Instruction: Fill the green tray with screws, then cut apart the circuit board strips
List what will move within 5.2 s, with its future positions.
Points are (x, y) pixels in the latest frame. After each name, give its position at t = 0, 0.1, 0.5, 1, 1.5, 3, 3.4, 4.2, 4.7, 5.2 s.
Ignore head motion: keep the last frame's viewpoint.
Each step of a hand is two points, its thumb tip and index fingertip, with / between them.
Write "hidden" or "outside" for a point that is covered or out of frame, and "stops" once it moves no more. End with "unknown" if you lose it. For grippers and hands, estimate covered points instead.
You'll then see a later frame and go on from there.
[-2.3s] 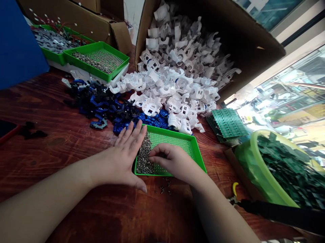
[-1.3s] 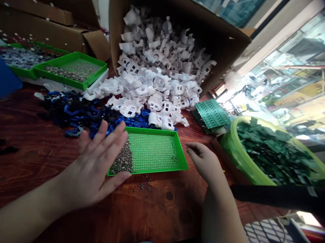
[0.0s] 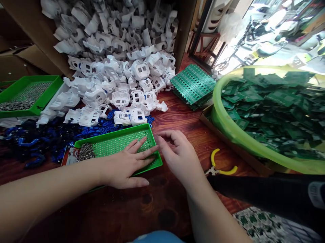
left hand: (147, 185)/(157, 158) (146, 184)/(157, 159) (146, 185)/(158, 160) (146, 183)/(157, 158) (147, 182)/(155, 154) (145, 178)/(151, 152) (147, 178)/(154, 151) (147, 179)/(154, 156) (146, 179)/(154, 152) unknown

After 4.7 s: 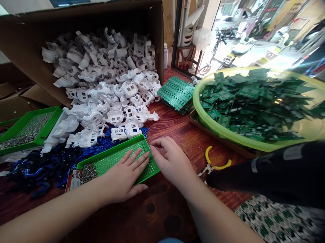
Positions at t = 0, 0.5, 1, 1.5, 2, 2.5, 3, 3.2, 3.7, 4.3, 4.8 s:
right hand: (153, 147)/(151, 146) (153, 147)/(152, 147) (153, 147)/(151, 147) (153, 147)/(151, 146) (154, 146)/(152, 146) (153, 147)/(151, 147) (154, 146)/(152, 145) (153, 145)/(151, 144) (155, 139)/(154, 141) stops

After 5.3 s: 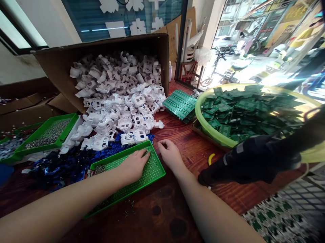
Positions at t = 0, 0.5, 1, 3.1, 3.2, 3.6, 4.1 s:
left hand: (139, 165)/(149, 153) (143, 159)/(147, 148) (150, 151)/(149, 151) (141, 154)/(150, 148) (140, 155)/(150, 149) (141, 157)/(151, 151) (140, 158)/(151, 151)

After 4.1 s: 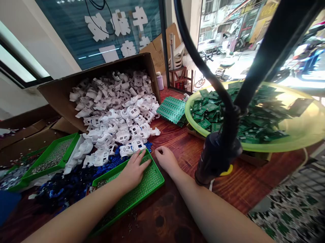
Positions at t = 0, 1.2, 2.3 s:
left hand: (140, 168)/(149, 160) (143, 174)/(152, 164) (141, 173)/(149, 163)

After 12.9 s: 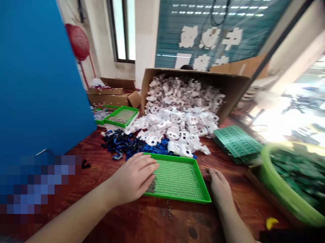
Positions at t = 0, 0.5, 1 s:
left hand: (150, 176)/(158, 168) (198, 185)/(195, 170) (196, 188)/(195, 175)

